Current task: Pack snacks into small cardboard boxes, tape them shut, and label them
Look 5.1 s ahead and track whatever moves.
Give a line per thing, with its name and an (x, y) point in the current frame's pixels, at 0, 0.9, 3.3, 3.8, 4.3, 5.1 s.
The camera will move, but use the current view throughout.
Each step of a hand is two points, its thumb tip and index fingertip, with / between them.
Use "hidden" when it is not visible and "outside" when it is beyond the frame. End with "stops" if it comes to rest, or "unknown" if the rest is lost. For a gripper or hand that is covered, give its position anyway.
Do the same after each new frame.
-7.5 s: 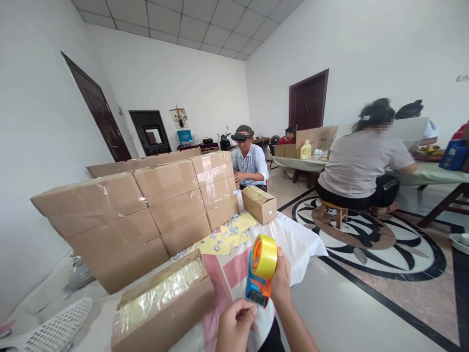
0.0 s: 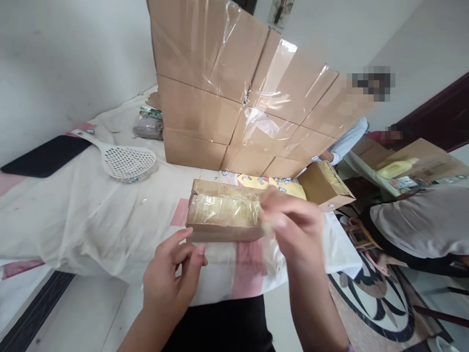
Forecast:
small cardboard box with taped flaps: (226, 211) (223, 212) hidden hidden (206, 210) (206, 207)
strip of clear tape: (262, 217) (232, 196) hidden hidden hidden hidden
small white and blue label sticker: hidden hidden (335, 161) (294, 200) (271, 207) (260, 229)
left hand: (199, 247)/(191, 230) (202, 232)/(203, 211) unknown
right hand: (265, 213)/(262, 223) (233, 176)/(233, 180) (337, 159)/(337, 167) (306, 197)/(298, 204) (281, 208)/(272, 215) (265, 229)/(261, 234)

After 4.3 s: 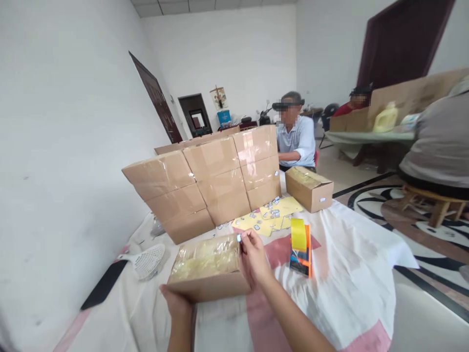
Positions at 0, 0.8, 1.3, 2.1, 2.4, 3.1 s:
small cardboard box with taped flaps: (209, 268) (203, 265) (206, 266) (199, 259) stops
small white and blue label sticker: (239, 238) (247, 262) (247, 262) (234, 252) stops
left hand: (164, 279)/(178, 267) (157, 282)/(174, 258) (166, 274)/(178, 256) (160, 277)/(169, 259) stops
right hand: (245, 234)/(246, 243) (253, 259)/(249, 265) (250, 260)/(250, 264) (234, 260)/(233, 245) (230, 257)/(233, 245) (225, 274)/(232, 251)

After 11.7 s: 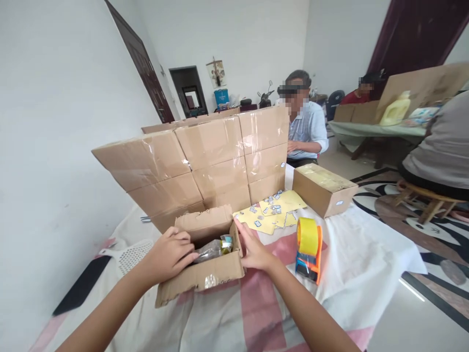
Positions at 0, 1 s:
left hand: (197, 254)/(191, 258) (186, 260)/(184, 267)
right hand: (232, 262)/(234, 218) (231, 255)/(236, 254)

